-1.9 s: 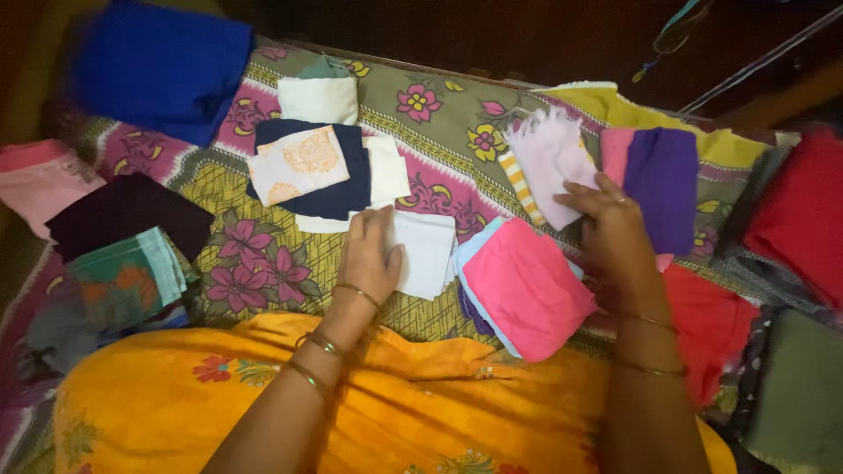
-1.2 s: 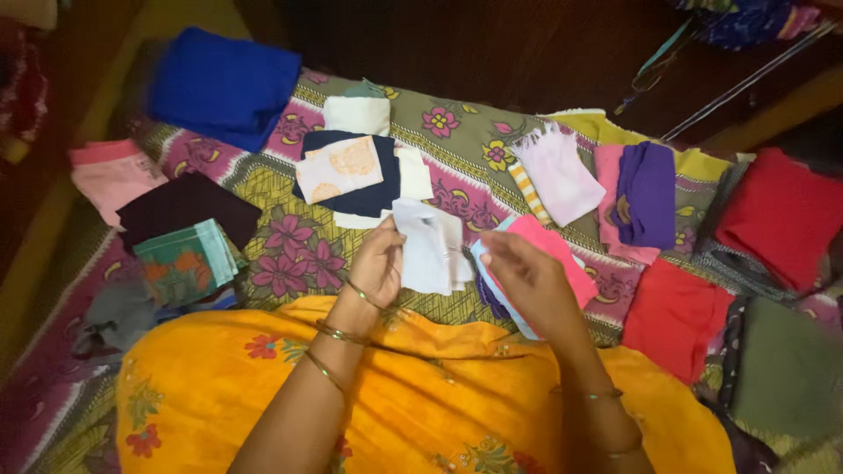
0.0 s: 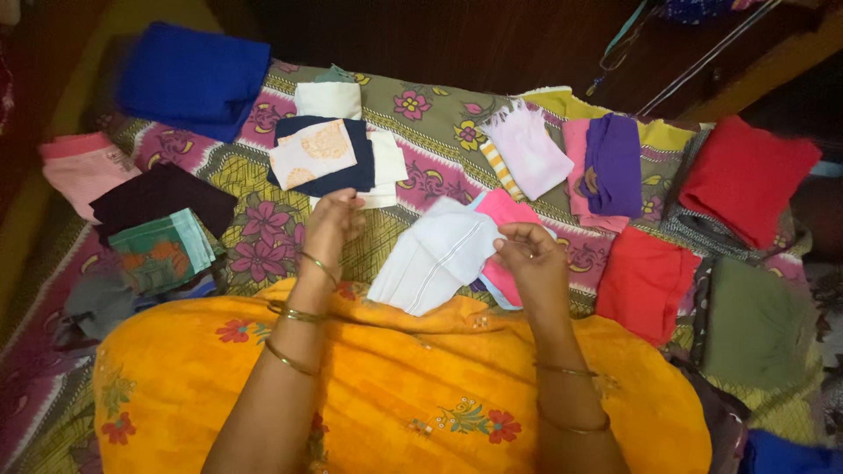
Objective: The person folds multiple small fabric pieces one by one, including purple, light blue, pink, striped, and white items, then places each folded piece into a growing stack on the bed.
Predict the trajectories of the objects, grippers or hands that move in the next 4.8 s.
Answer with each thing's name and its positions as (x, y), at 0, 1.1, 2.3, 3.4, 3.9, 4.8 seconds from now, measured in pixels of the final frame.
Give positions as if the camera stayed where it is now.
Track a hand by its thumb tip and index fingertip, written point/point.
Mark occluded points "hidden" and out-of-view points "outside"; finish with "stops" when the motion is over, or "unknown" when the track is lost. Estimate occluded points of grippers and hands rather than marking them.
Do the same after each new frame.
white handkerchief with thin stripes: (435, 257) (432, 255) (388, 293) (462, 315) (448, 285) (481, 251)
left hand: (346, 196)/(357, 189) (426, 245)/(435, 242) (342, 208)/(374, 208) (372, 268)/(445, 283) (396, 287)/(402, 246) (374, 233)/(410, 211)
right hand: (497, 241)/(502, 228) (457, 251)/(460, 245) (487, 277)/(481, 202) (549, 241)/(529, 220) (501, 268)/(492, 243) (590, 226)/(597, 214)

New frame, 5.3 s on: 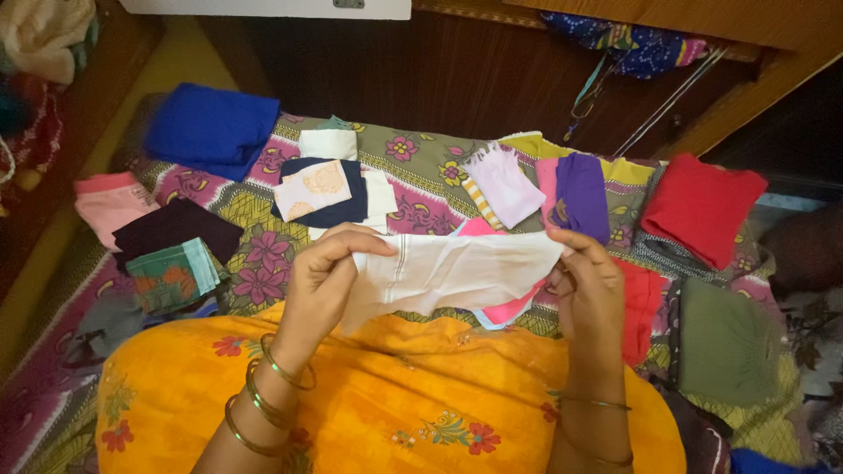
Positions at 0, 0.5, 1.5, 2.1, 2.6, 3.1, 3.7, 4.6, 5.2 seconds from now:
white handkerchief with thin stripes: (450, 273) (459, 280) (493, 300) (492, 318) (492, 314) (487, 306) (501, 293) (436, 318) (449, 323)
left hand: (349, 264)/(385, 255) (384, 268)/(397, 243) (425, 295)/(434, 288) (437, 289)/(432, 270) (445, 296)/(434, 284) (432, 289)/(440, 281) (477, 280)/(496, 258) (431, 274)/(472, 264) (442, 285)/(482, 292)
right hand: (567, 250)/(556, 235) (540, 275)/(546, 235) (569, 329)/(567, 323) (555, 310)/(548, 298) (554, 325)/(547, 298) (555, 300)/(561, 274) (486, 302)/(486, 287) (461, 308)/(454, 291) (467, 306)/(476, 279)

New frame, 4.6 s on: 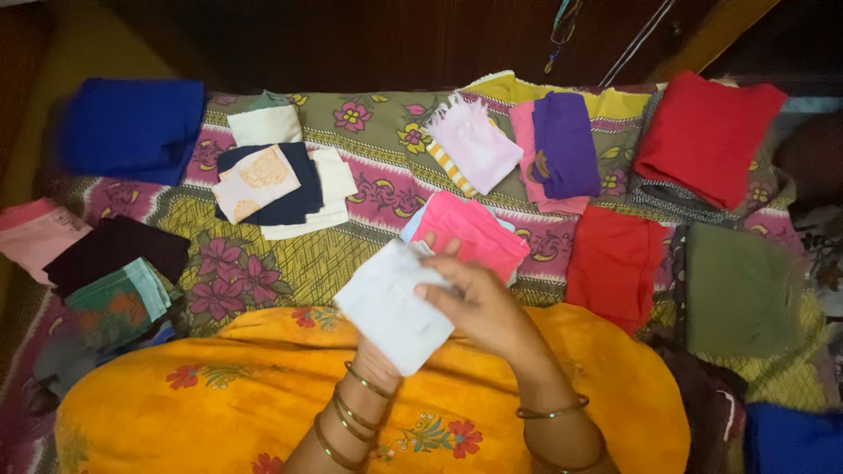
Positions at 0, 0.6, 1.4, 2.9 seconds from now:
white handkerchief with thin stripes: (398, 304) (412, 308) (512, 156) (455, 152)
left hand: (384, 258)/(431, 238) (400, 267)/(444, 269) (384, 211)/(425, 210) (214, 207)/(209, 204)
right hand: (420, 293)/(412, 273) (426, 290)/(435, 255) (542, 169)/(542, 144) (472, 145)/(467, 131)

